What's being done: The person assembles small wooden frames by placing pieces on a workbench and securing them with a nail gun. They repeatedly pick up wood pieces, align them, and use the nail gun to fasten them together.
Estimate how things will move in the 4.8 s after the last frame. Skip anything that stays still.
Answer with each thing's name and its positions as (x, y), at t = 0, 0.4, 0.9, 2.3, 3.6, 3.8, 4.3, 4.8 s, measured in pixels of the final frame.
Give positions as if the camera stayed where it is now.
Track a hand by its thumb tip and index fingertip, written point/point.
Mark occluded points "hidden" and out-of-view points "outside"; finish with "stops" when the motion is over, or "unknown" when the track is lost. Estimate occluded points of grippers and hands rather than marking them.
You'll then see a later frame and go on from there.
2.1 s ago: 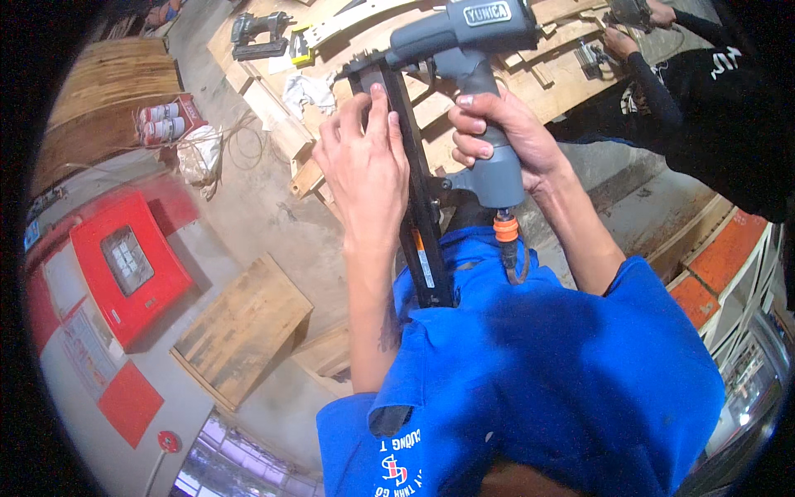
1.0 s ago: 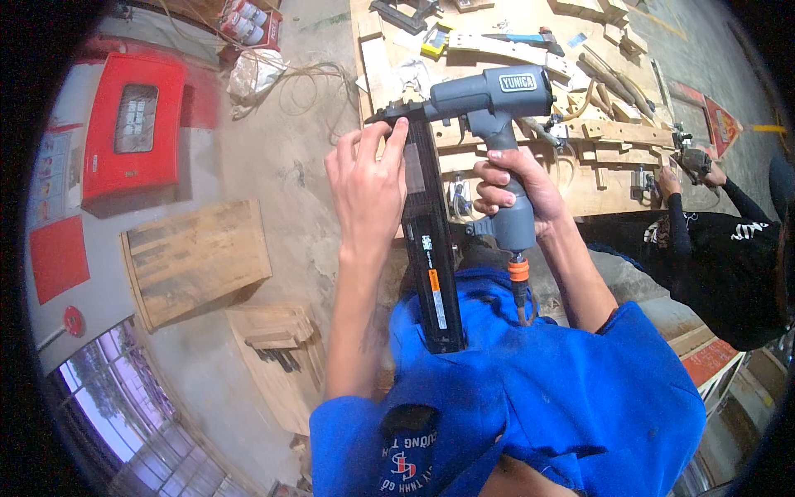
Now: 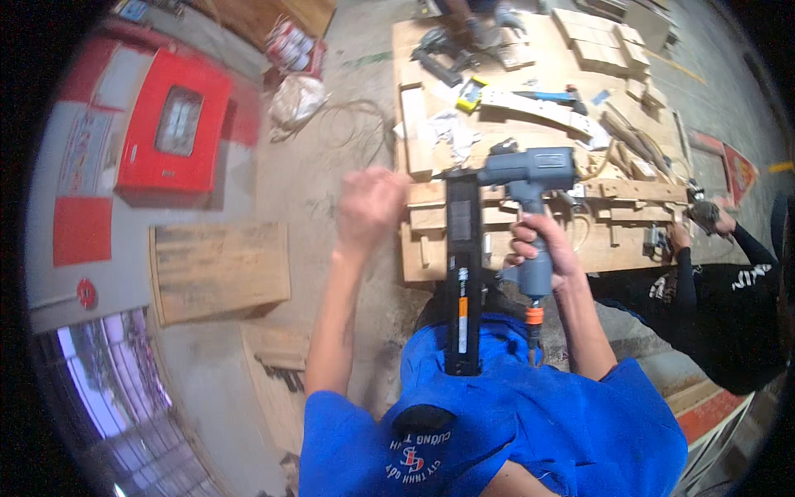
gray Yunica pneumatic nail gun: (524, 181) (531, 175) (533, 182) (575, 200) (593, 248) (591, 237) (566, 208) (561, 206)
left hand: (396, 190)/(397, 182) (455, 230)/(455, 199) (455, 222)/(464, 197) (497, 281)/(503, 258) (527, 231)/(535, 222) (527, 230)/(531, 219) (515, 214)/(512, 182) (513, 212)/(510, 183)
right hand: (524, 215)/(526, 218) (529, 212)/(532, 218) (527, 217)/(527, 219) (564, 224)/(566, 236) (577, 273)/(580, 271) (573, 264)/(575, 260) (562, 240)/(563, 242) (559, 236)/(561, 238)

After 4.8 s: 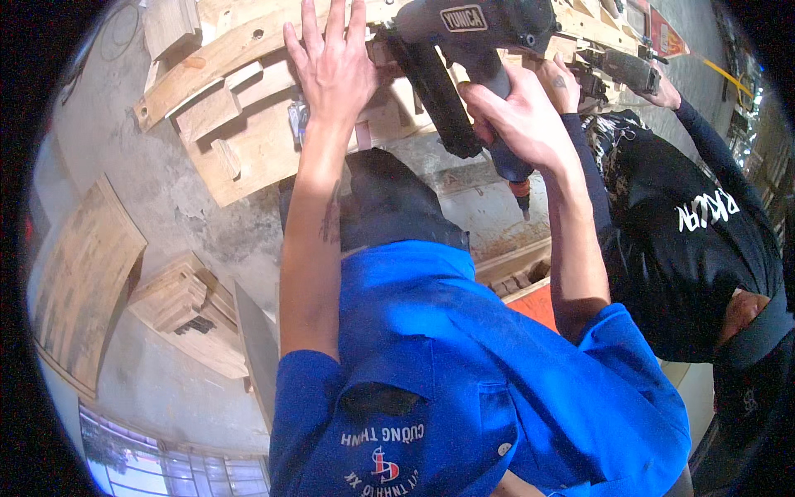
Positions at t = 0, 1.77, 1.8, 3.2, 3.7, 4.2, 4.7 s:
gray Yunica pneumatic nail gun: (465, 35) (449, 55) (455, 53) (468, 43) (653, 21) outside outside
left hand: (362, 46)/outside (352, 42)/outside (354, 44)/outside (364, 51)/(352, 1) (482, 36)/outside (188, 125)/(174, 131) (202, 103)/(212, 118)
right hand: (464, 92)/(464, 90) (451, 109)/(454, 92) (455, 108)/(457, 92) (439, 106)/(453, 56) (603, 69)/(608, 37) outside (329, 102)/(327, 107)

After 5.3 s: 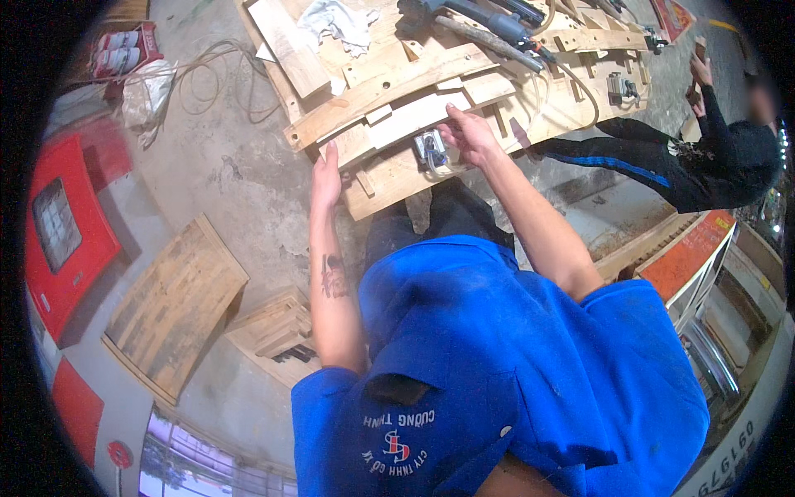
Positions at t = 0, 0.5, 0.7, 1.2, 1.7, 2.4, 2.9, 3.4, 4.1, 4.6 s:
left hand: (329, 138)/(340, 145) (325, 138)/(333, 136) (325, 139)/(329, 139) (340, 149)/(333, 150) (341, 151)/(333, 150) (351, 150)/(326, 148) (356, 158)/(335, 144) (353, 165)/(335, 149) (357, 161)/(337, 146) (360, 157)/(337, 143)
right hand: (444, 103)/(440, 115) (439, 105)/(442, 124) (439, 105)/(438, 126) (440, 106)/(435, 126) (439, 105)/(436, 127) (443, 102)/(439, 122) (511, 104)/(509, 107) (533, 45)/(539, 45) (468, 2)/outside (444, 6)/outside

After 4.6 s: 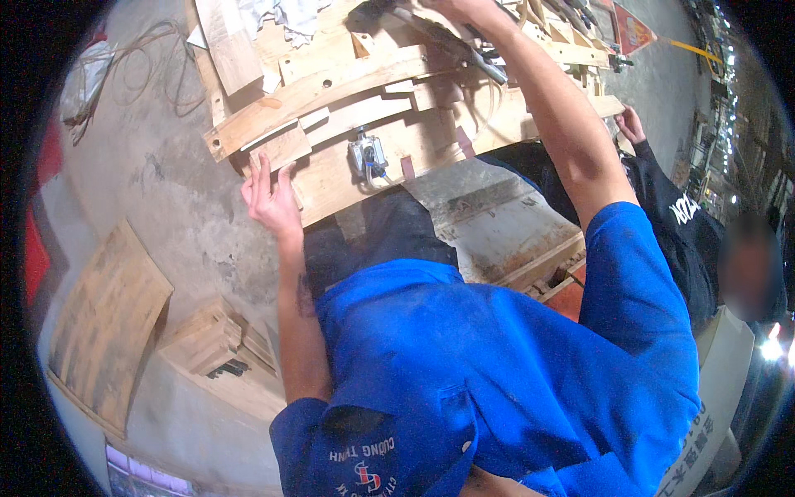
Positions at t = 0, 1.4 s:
gray Yunica pneumatic nail gun: (416, 4) (287, 204)
right hand: outside (356, 196)/(363, 173)

